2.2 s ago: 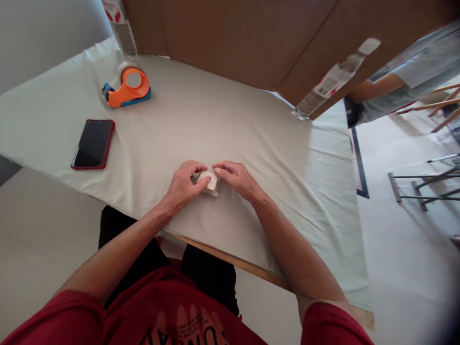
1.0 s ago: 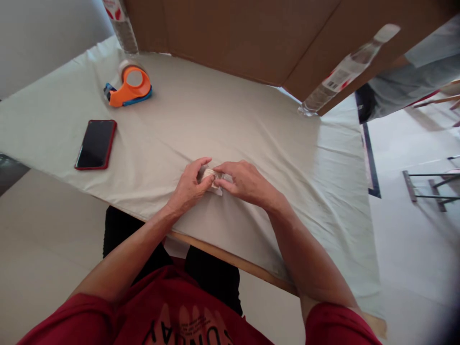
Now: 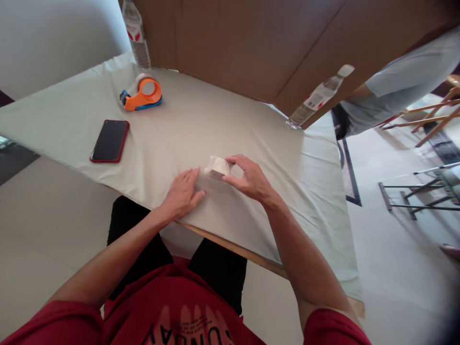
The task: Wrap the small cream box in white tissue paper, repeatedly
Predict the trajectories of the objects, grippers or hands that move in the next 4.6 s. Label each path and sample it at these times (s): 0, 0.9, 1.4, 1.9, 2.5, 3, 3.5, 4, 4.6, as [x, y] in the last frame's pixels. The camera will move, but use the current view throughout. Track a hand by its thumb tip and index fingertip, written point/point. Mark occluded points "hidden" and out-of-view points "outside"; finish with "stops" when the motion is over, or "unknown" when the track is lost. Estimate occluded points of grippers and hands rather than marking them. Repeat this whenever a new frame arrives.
left hand: [200, 192]/[200, 171] [201, 202]/[201, 185] [199, 205]/[200, 187] [200, 211]/[199, 192] [220, 171]/[214, 154] [218, 170]/[211, 150] [218, 173]/[215, 148] [219, 176]/[219, 151] [218, 175]/[220, 152]
right hand: [220, 177]/[219, 165] [227, 181]/[231, 164] [228, 192]/[226, 179] [321, 242]/[328, 238] [233, 154]/[228, 151] [220, 177]/[222, 147] [224, 172]/[224, 163] [229, 169]/[223, 172] [232, 162]/[228, 166]

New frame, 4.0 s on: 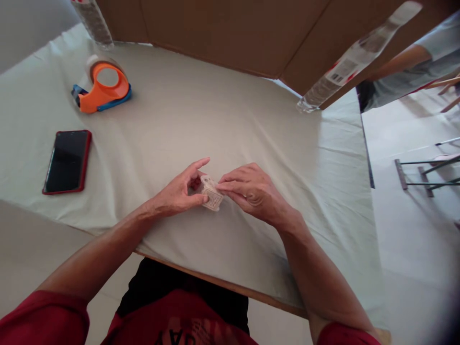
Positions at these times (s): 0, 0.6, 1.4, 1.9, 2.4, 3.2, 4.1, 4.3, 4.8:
small cream box: [211, 195] [212, 197] [211, 196] [212, 185] [212, 202] [210, 193] [219, 184] [219, 181] [217, 180]
white tissue paper: [211, 193] [214, 192] [214, 191] [213, 180] [217, 182] [220, 172] [220, 165] [220, 163] [214, 184]
left hand: [211, 199]/[210, 159] [209, 198]/[211, 160] [208, 200]/[214, 162] [208, 193]/[208, 152] [210, 186]/[213, 175] [200, 171]/[201, 157] [191, 167]/[185, 149] [188, 168]/[186, 147] [192, 172]/[198, 151]
right hand: [223, 189]/[216, 192] [227, 179]/[222, 184] [228, 172]/[225, 177] [224, 168]/[222, 176] [239, 153]/[238, 157] [238, 157]/[235, 164] [248, 154]/[247, 155] [247, 158]/[248, 155] [430, 132]/[390, 142]

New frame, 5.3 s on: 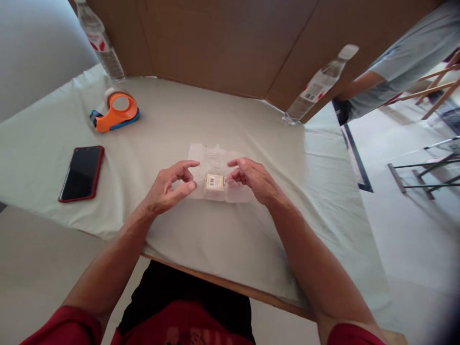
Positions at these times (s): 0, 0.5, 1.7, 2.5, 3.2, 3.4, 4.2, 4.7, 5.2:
small cream box: [215, 182] [213, 184] [288, 200] [288, 200] [259, 188] [214, 185] [210, 187] stops
left hand: [196, 184]/[201, 170] [206, 205]/[208, 176] [213, 195]/[214, 173] [204, 210]/[202, 183] [201, 202]/[202, 181] [194, 195]/[200, 179] [190, 198]/[198, 178] [191, 195]/[199, 181] [201, 208]/[204, 193]
right hand: [234, 161]/[225, 171] [217, 193]/[215, 175] [217, 185]/[217, 171] [223, 183]/[226, 170] [256, 198]/[260, 180] [218, 195]/[216, 177] [211, 194]/[212, 180] [218, 228]/[213, 218] [224, 202]/[220, 204]

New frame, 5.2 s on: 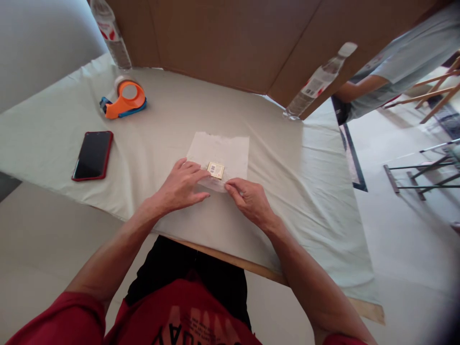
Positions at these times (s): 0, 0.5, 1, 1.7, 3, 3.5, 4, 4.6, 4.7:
small cream box: [215, 172] [215, 170] [213, 174] [216, 176] [201, 179] [203, 178] [207, 176] [212, 179] [218, 181]
white tissue paper: [218, 165] [218, 160] [219, 161] [221, 162] [219, 163] [211, 167] [209, 171] [227, 162] [228, 167]
left hand: [206, 191]/[209, 178] [204, 180]/[205, 181] [204, 180]/[203, 181] [213, 173]/[205, 177] [193, 174]/[195, 167] [194, 175]/[189, 173] [200, 174]/[200, 171] [207, 179]/[214, 179] [209, 179]/[213, 179]
right hand: [227, 186]/[223, 188] [218, 175]/[213, 163] [218, 171]/[215, 170] [224, 175]/[231, 178] [211, 184]/[208, 182] [209, 185]/[207, 182] [207, 186]/[206, 173] [213, 188]/[208, 171] [228, 184]/[224, 166]

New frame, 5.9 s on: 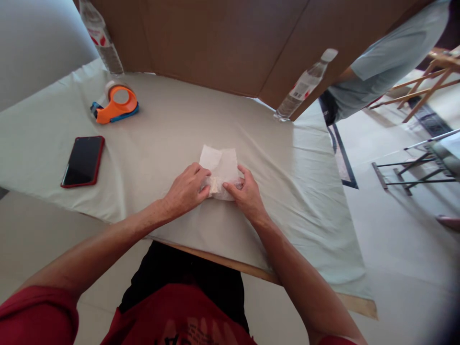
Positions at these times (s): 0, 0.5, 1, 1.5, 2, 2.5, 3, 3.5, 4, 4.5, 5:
small cream box: [215, 187] [214, 187] [210, 189] [212, 189] [210, 182] [210, 185] [210, 186] [208, 185] [211, 190] [209, 179] [207, 180]
white tissue paper: [220, 172] [217, 168] [209, 166] [210, 166] [211, 170] [210, 170] [210, 168] [211, 173] [211, 189] [210, 177] [207, 177]
left hand: [204, 185]/[210, 177] [206, 184]/[207, 184] [203, 187]/[210, 171] [207, 185]/[210, 170] [206, 185]/[217, 171] [208, 184]/[214, 177] [207, 185]/[214, 179] [206, 183]/[201, 161] [210, 188]/[206, 178] [201, 185]/[208, 170] [206, 182]/[206, 163]
right hand: [224, 183]/[235, 165] [216, 177]/[227, 159] [214, 185]/[212, 166] [220, 182]/[215, 167] [213, 168]/[207, 167] [215, 160]/[217, 154] [209, 158]/[209, 158] [210, 166]/[210, 168] [215, 192]/[208, 186] [211, 179]/[209, 174] [214, 169]/[211, 170]

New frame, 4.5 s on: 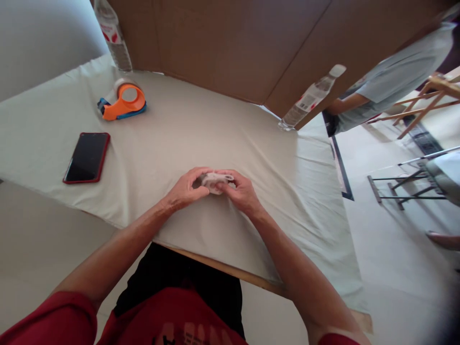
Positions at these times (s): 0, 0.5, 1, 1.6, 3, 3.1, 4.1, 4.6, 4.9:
left hand: [206, 189]/[213, 174] [211, 187]/[212, 167] [213, 190]/[209, 165] [212, 189]/[207, 168] [212, 198]/[213, 169] [212, 197]/[214, 168] [212, 194]/[213, 181] [213, 192]/[211, 164] [214, 190]/[215, 174]
right hand: [216, 184]/[214, 179] [220, 175]/[216, 174] [219, 180]/[214, 174] [220, 176]/[217, 172] [215, 179]/[211, 188] [215, 180]/[212, 188] [218, 172]/[216, 170] [217, 177]/[211, 176] [216, 185]/[213, 171]

